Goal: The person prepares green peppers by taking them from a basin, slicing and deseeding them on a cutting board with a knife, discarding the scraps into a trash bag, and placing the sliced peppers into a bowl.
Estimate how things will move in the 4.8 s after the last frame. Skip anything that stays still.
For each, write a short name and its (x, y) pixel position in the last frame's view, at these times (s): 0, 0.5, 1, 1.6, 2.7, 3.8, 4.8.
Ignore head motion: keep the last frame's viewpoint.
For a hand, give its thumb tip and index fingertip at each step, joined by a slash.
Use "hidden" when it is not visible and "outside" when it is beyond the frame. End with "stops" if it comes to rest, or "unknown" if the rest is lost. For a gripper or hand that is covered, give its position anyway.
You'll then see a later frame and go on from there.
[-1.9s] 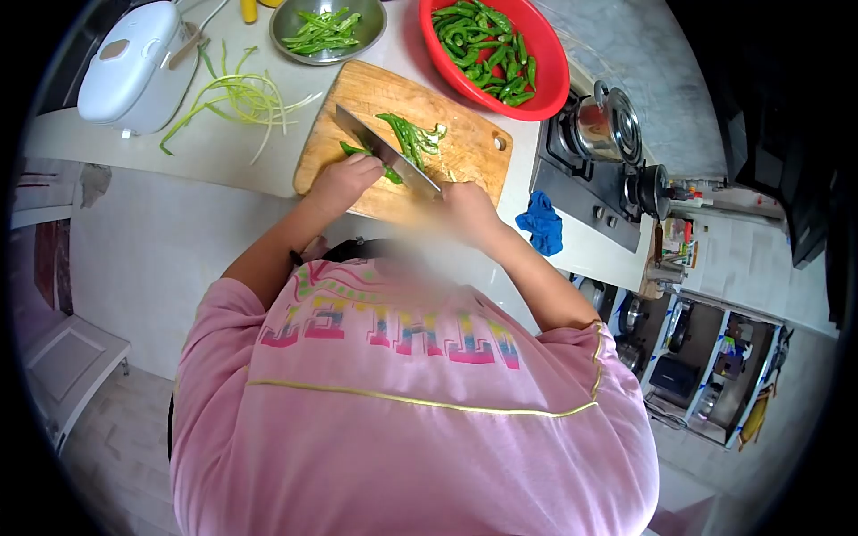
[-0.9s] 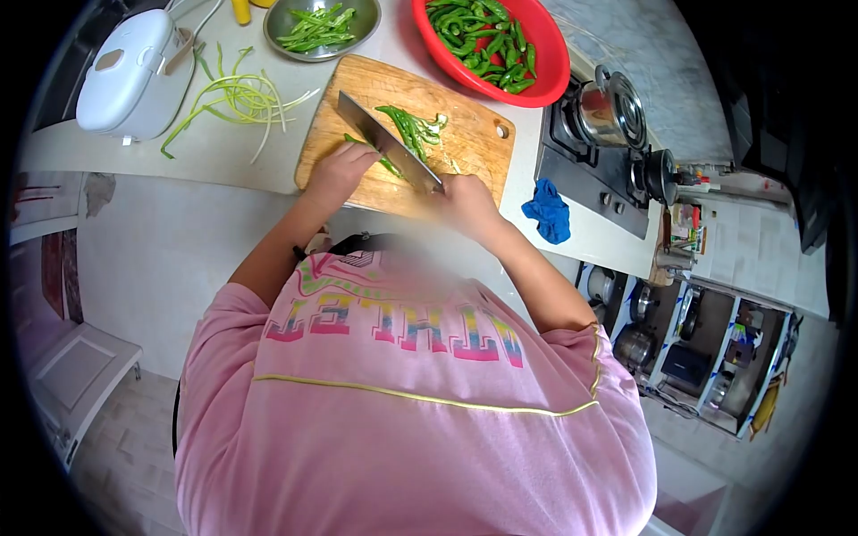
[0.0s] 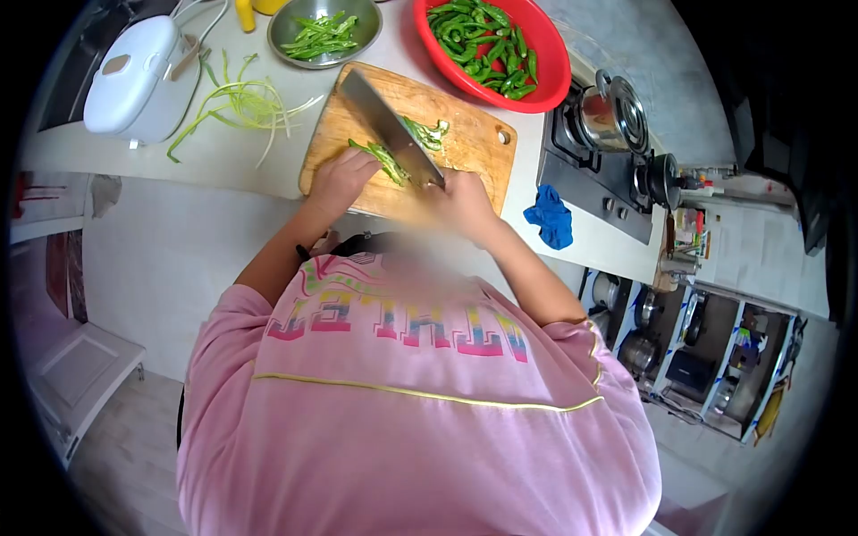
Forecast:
steel cleaver: (391, 130) (366, 140) (487, 137) (508, 185) (502, 185) (501, 184) (486, 182)
green pepper cut into strips: (383, 161) (387, 160) (403, 151) (420, 143) (417, 112) (325, 32) (325, 32)
left hand: (367, 173)/(378, 164) (367, 171)/(377, 164) (380, 172)/(394, 158) (409, 155)/(435, 133) (433, 134)/(436, 108) (434, 127)/(434, 121) (433, 129)/(437, 120)
right hand: (428, 188)/(435, 189) (412, 195)/(415, 191) (478, 193)/(476, 200) (486, 234)/(482, 241) (483, 231)/(481, 237) (482, 227)/(479, 227) (472, 219)/(472, 223)

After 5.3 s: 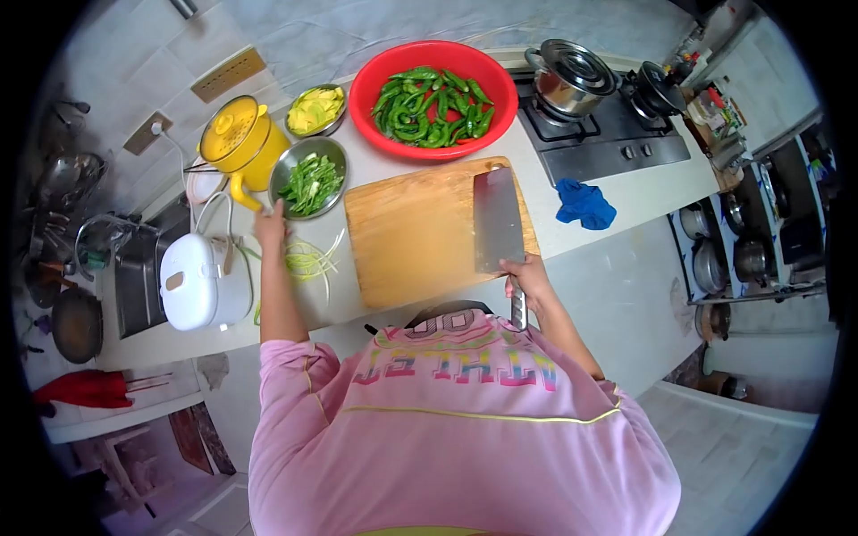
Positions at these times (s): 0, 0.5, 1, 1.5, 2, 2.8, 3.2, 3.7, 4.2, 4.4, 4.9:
steel cleaver: (499, 224) (500, 223) (510, 211) (506, 207) (504, 200) stops
stainless steel bowl: (307, 178) (311, 125) (413, 58) (308, 136) (297, 191) stops
green pepper cut into strips: (311, 182) (314, 132) (442, 95) hidden hidden hidden hidden hidden hidden hidden hidden
left hand: (285, 200)/(275, 201) (285, 153)/(277, 135) (382, 82)/(417, 43) (298, 176)/(279, 162) (284, 218)/(275, 225) (422, 124)/(417, 111) (439, 147)/(436, 116) (428, 111)/(421, 97) (432, 133)/(446, 109) (435, 139)/(444, 114) (434, 111)/(426, 88)
right hand: (502, 261)/(502, 264) (503, 263)/(502, 263) (518, 251)/(516, 255) (515, 242)/(514, 243) (509, 231)/(508, 234) stops

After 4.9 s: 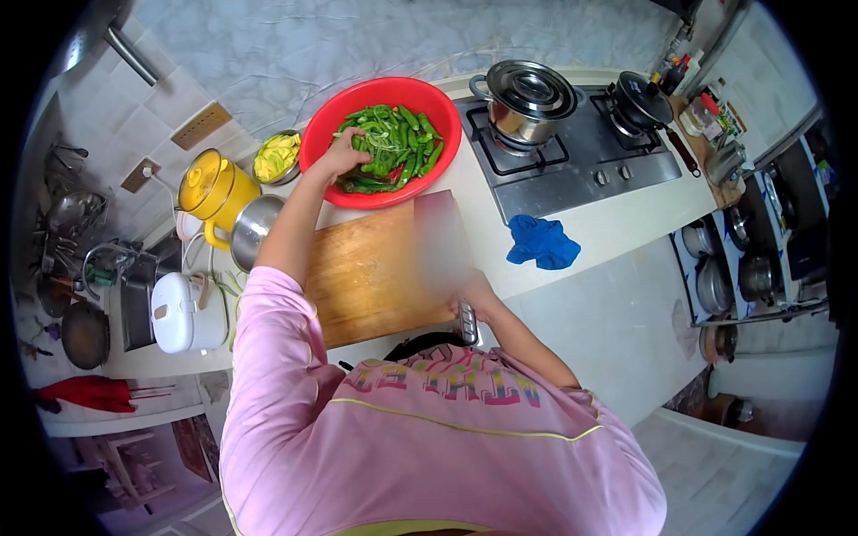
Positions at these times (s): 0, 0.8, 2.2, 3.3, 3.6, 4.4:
bunch of curved green peppers: (354, 150) (350, 263) (331, 253) stops
green pepper: hidden (365, 271) (391, 287) (371, 267) (383, 263) (397, 284)
left hand: (368, 158)/(363, 134) (344, 278)/(349, 260) (372, 288)/(380, 277) (378, 268)/(361, 259) (382, 269)/(381, 257) (387, 297)/(394, 286)

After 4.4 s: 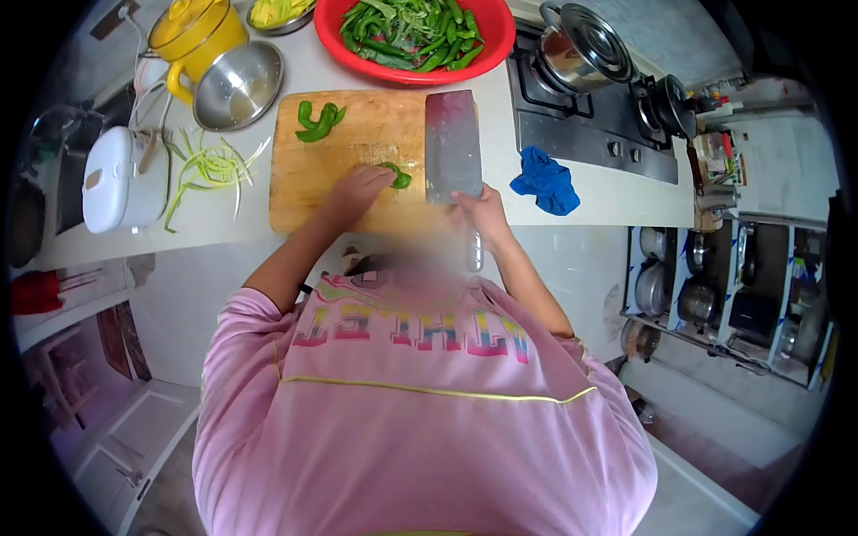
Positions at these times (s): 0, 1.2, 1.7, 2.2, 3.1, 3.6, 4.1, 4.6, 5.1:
steel cleaver: (453, 150) (386, 153) (369, 162) (387, 165) (389, 141) (372, 168) (351, 160) (443, 142) (432, 148)
green pepper: (395, 176) (379, 176) (379, 173) (377, 182) (370, 181) (374, 184) (375, 183) (380, 178) (380, 178)
left hand: (379, 188)/(392, 177) (371, 185)/(380, 177) (373, 184)/(381, 176) (364, 197)/(376, 180) (354, 196)/(362, 182) (353, 196)/(361, 182) (357, 196)/(365, 186) (357, 176)/(359, 168) (390, 157)/(388, 156)
right hand: (455, 193)/(456, 192) (441, 193)/(444, 183) (426, 192)/(425, 182) (441, 203)/(453, 201) (435, 191)/(444, 189) (430, 201)/(443, 200) (406, 188)/(413, 186) (461, 195)/(471, 204) (437, 188)/(461, 187)

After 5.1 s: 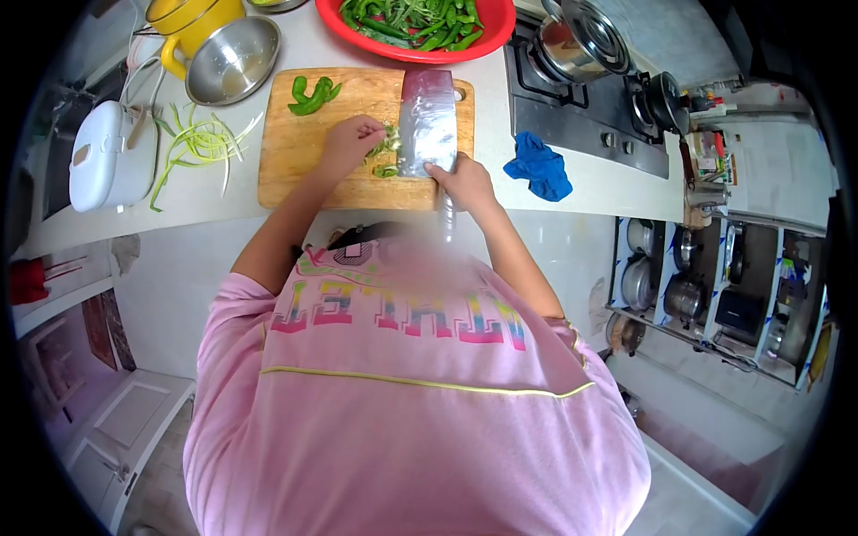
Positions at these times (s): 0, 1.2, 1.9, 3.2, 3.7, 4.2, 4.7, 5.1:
green pepper stem scraps: hidden hidden hidden hidden (391, 127) (417, 129) (413, 133) (408, 126)
left hand: (385, 134)/(383, 133) (394, 128)/(389, 126) (376, 123)/(377, 115) (374, 113)/(374, 112) (362, 106)/(362, 104) (362, 141)/(366, 129) (376, 136)/(374, 125) (369, 117)/(363, 114)
right hand: (431, 167)/(455, 168) (400, 124)/(406, 125) (388, 123)/(395, 121) (386, 121)/(396, 124) (389, 129)/(401, 131) (421, 133)/(429, 131) (408, 121)/(418, 119) (393, 119)/(394, 121)

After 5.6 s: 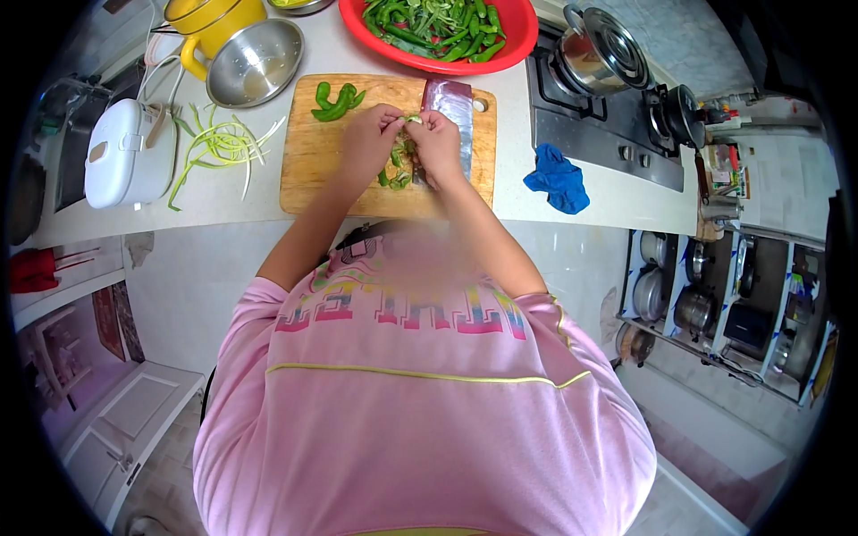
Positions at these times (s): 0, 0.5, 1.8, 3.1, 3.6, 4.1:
green pepper stem scraps: (427, 127) (421, 117) (400, 134) (440, 150) (383, 144) (330, 142)
left hand: (400, 123)/(397, 116) (406, 127)/(403, 125) (396, 120)/(396, 122) (403, 191)/(401, 169) (387, 134)/(408, 132) (321, 124)/(334, 119)
right hand: (405, 123)/(409, 123) (414, 120)/(423, 123) (398, 126)/(398, 140) (444, 129)/(439, 137) (373, 154)/(375, 146) (436, 111)/(436, 101)

